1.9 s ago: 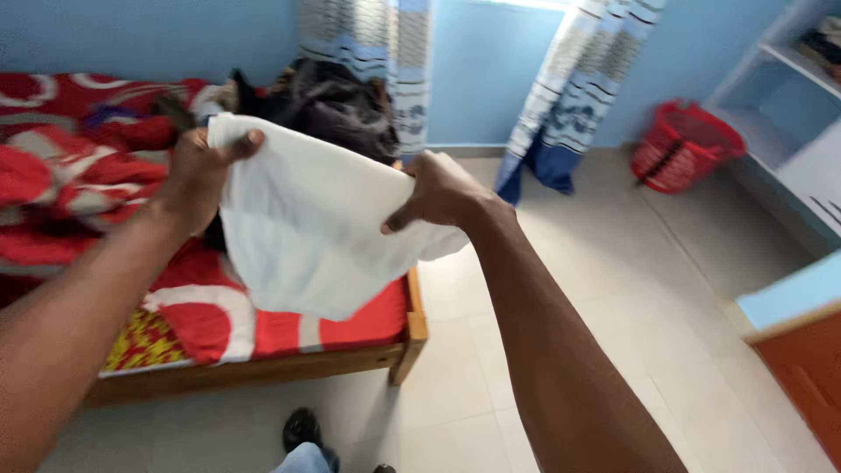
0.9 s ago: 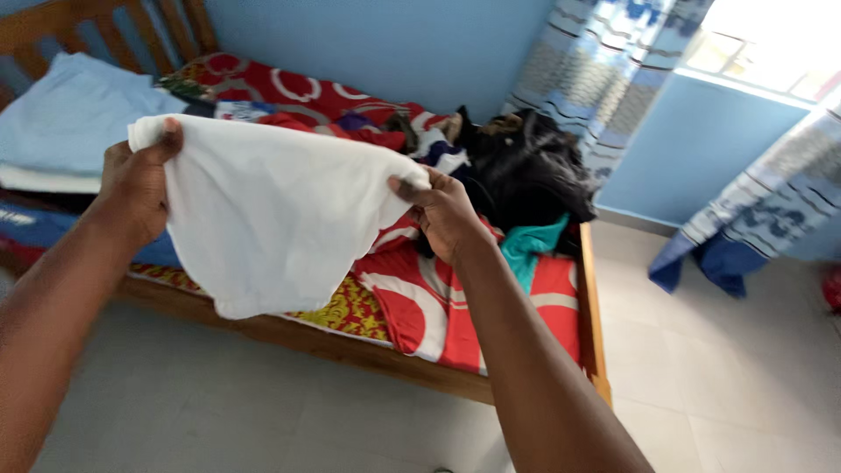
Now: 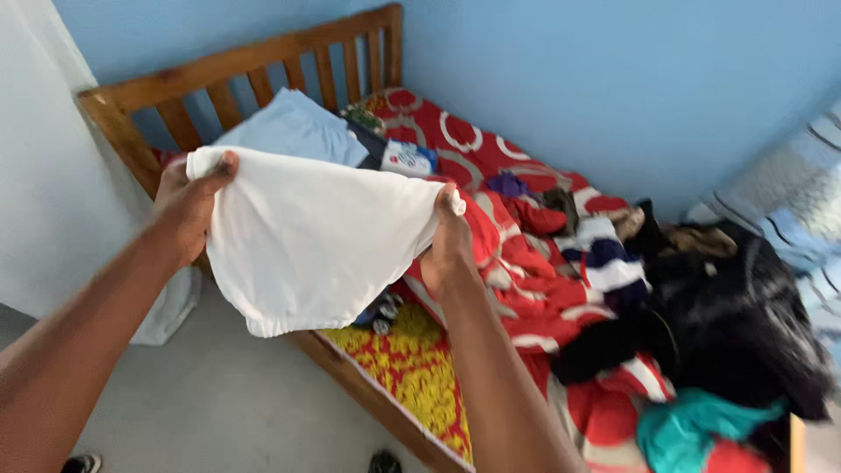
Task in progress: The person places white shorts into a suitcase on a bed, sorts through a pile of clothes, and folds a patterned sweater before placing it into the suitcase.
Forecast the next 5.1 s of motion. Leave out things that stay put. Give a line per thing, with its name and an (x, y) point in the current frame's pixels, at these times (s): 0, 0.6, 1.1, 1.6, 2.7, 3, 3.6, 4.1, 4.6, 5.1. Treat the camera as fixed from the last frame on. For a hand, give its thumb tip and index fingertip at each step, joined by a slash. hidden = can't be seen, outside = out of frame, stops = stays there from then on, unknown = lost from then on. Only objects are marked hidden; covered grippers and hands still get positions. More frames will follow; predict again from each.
white shorts: (313, 236) (244, 177) (212, 150) (239, 153) (261, 90) (287, 68) (288, 130) (291, 148) (285, 142) (280, 143)
left hand: (238, 158)/(237, 169) (177, 105)/(182, 116) (198, 73)/(205, 85) (260, 74)/(275, 79) (207, 98)/(238, 114) (237, 84)/(254, 74) (234, 144)/(243, 152) (219, 169)/(229, 171) (245, 152)/(228, 161) (246, 138)/(244, 144)
right hand: (450, 186)/(422, 190) (354, 128)/(346, 138) (276, 130)/(300, 130) (240, 83)/(250, 99) (281, 79)/(287, 71) (304, 62)/(314, 59) (291, 166)/(307, 164) (295, 190)/(305, 201) (289, 171)/(303, 190) (297, 183)/(325, 182)

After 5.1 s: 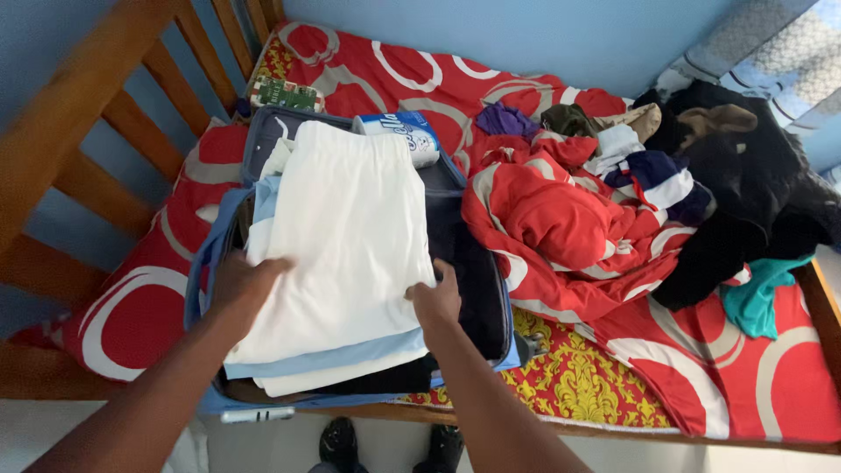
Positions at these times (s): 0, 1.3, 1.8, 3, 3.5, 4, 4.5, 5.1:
white shorts: (342, 243) (341, 250) (335, 249) (329, 226) (329, 223) (362, 223) stops
left hand: (294, 266)/(277, 267) (356, 183)/(319, 146) (351, 188)/(297, 136) (291, 215)/(269, 228) (290, 214)/(273, 229) (309, 212)/(262, 207) (364, 227)/(327, 179) (417, 298)/(386, 255)
right hand: (411, 294)/(430, 266) (336, 211)/(364, 157) (335, 210)/(367, 159) (371, 239)/(406, 217) (367, 244)/(408, 212) (389, 247)/(442, 231) (427, 246)/(468, 228) (474, 304)/(500, 289)

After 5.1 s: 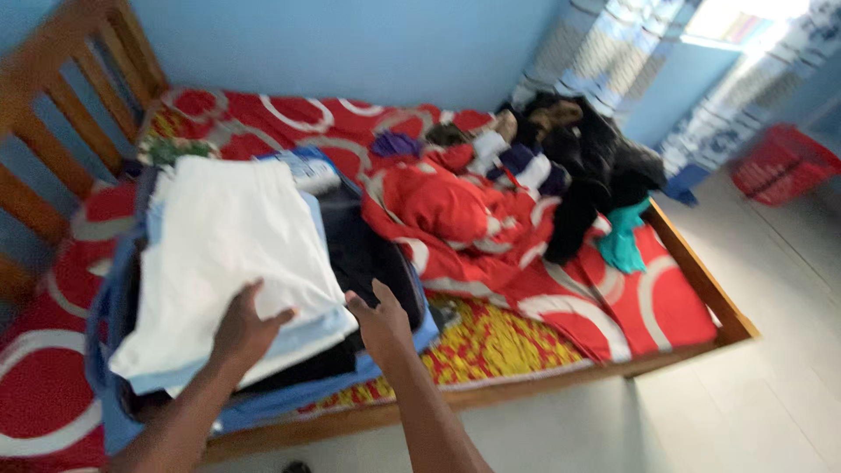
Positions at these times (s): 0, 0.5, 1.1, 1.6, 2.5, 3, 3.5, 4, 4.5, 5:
left hand: (301, 314)/(265, 284) (355, 307)/(325, 266) (421, 301)/(396, 256) (542, 293)/(512, 244) (608, 183)/(592, 157) (632, 152)/(611, 129) (667, 135)/(639, 115) (631, 130)/(598, 114) (570, 134)/(538, 125) (546, 140)/(519, 128)
right hand: (347, 303)/(376, 286) (370, 301)/(393, 283) (455, 278)/(463, 258) (602, 278)/(587, 250) (663, 193)/(653, 191) (675, 160)/(664, 160) (725, 128)/(704, 130) (681, 122)/(661, 124) (626, 125)/(612, 130) (591, 148)/(581, 150)

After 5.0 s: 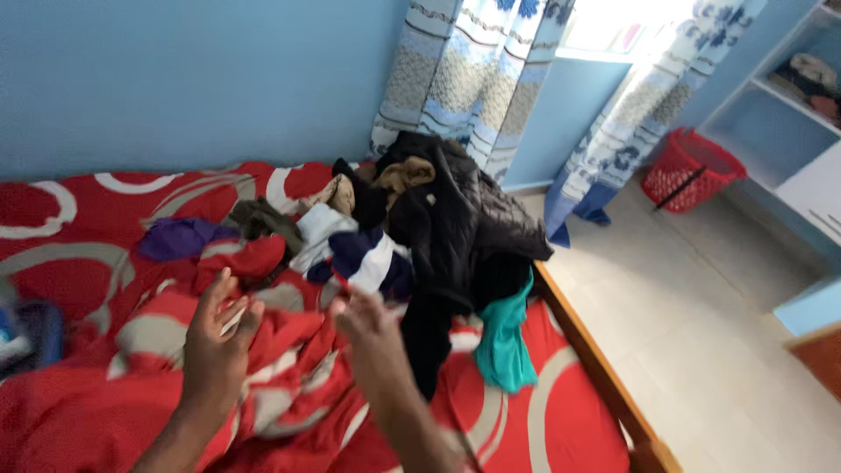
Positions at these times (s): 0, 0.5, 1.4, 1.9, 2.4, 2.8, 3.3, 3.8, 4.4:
black quilted jacket: (463, 217) (463, 217) (463, 217) (463, 217) (463, 217) (463, 217) (463, 217) (463, 217) (481, 245)
red patterned bedsheet: (151, 388) (151, 388) (236, 337) (266, 329) stops
gray striped garment: hidden hidden (270, 281) (270, 281) (270, 281) (245, 289) (295, 279) (302, 286) (302, 286)
navy and white jersey: (368, 263) (368, 263) (368, 263) (368, 263) (368, 263) (368, 263) (368, 263) (368, 293) (366, 295)
left hand: (253, 307)/(223, 275) (294, 298)/(259, 264) (267, 333)/(257, 324) (294, 291)/(263, 262) (285, 300)/(276, 292) (254, 313)/(235, 312) (298, 308)/(294, 289) (388, 295)/(370, 256) (400, 319)/(411, 281)
right hand: (342, 311)/(352, 295) (319, 307)/(326, 295) (291, 308)/(304, 286) (306, 302)/(313, 284) (318, 305)/(330, 280) (327, 316)/(330, 285) (326, 310)/(332, 284) (387, 274)/(416, 247) (447, 293)/(467, 251)

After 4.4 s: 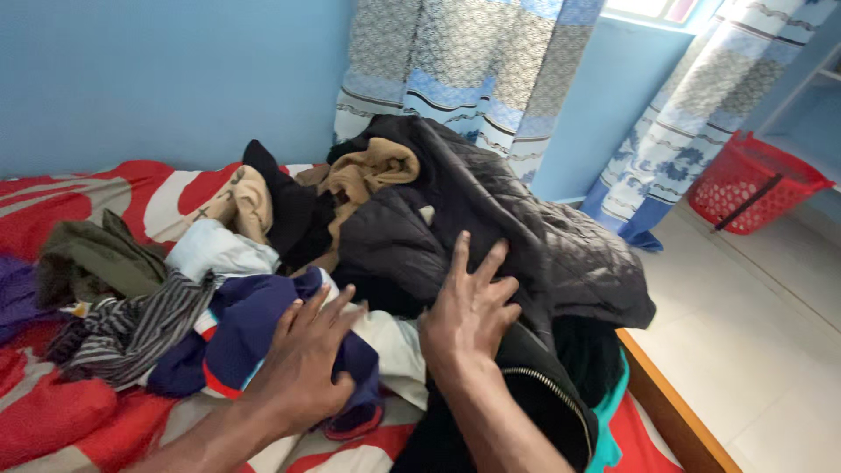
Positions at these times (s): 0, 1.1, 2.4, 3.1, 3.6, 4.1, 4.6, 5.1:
black quilted jacket: (493, 236) (472, 238) outside outside (35, 297) stops
navy and white jersey: (269, 335) (238, 338) stops
olive green knit sweater: hidden hidden (374, 264) (374, 264) (374, 264) (375, 263) (266, 271) outside
black knit garment: hidden hidden (311, 181) (311, 181) (311, 181) (311, 181) (245, 199) outside
left hand: (344, 380)/(365, 302) (447, 264)/(447, 288) unknown
right hand: (437, 322)/(471, 235) (469, 365)/(496, 307) unknown

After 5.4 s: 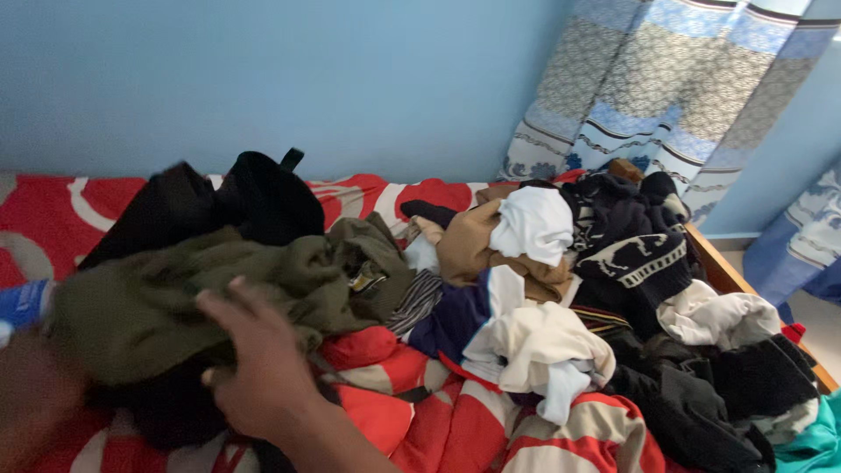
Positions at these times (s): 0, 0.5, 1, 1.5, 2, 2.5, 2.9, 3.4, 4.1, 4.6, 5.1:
navy and white jersey: (467, 315) (467, 315) (503, 316) (514, 344) (527, 395) (492, 381) stops
olive green knit sweater: (184, 302) (236, 291) stops
black knit garment: (210, 204) (256, 217) stops
cream and pale blue garment: (552, 352) (552, 352) (654, 339) (642, 365) stops
tan knit garment: (486, 252) (486, 252) (486, 252) (486, 252) (486, 252) (512, 261) (494, 284) (528, 267) (519, 268) (516, 269) (490, 273)
white garment with blue label: (534, 223) (534, 223) (534, 223) (534, 223) (534, 223) (534, 223) (527, 233) (573, 240) (568, 250) (567, 251) (558, 235)
smooth black garment: (427, 213) (427, 213) (427, 213) (427, 213) (427, 213) (427, 213) (427, 213) (427, 213) (424, 237) (412, 258) (407, 290)
left hand: (118, 301)/(113, 258) (367, 316)/(357, 305) (484, 337)/(479, 301) (497, 351)/(486, 313) (501, 331)/(502, 337) (464, 238)/(422, 233) (475, 331)/(468, 315) (476, 289)/(476, 262) (413, 260)/(395, 250) (374, 278)/(384, 270) (427, 320)/(432, 306)
right hand: (198, 378)/(196, 299) (338, 343)/(340, 320) (542, 348)/(568, 277) (564, 378)/(559, 333) (542, 359)/(524, 342) (537, 367)/(518, 352) (536, 352)/(545, 315) (548, 286)/(552, 253) (544, 301)/(547, 269) (552, 301)/(556, 285) (486, 253)/(474, 234)

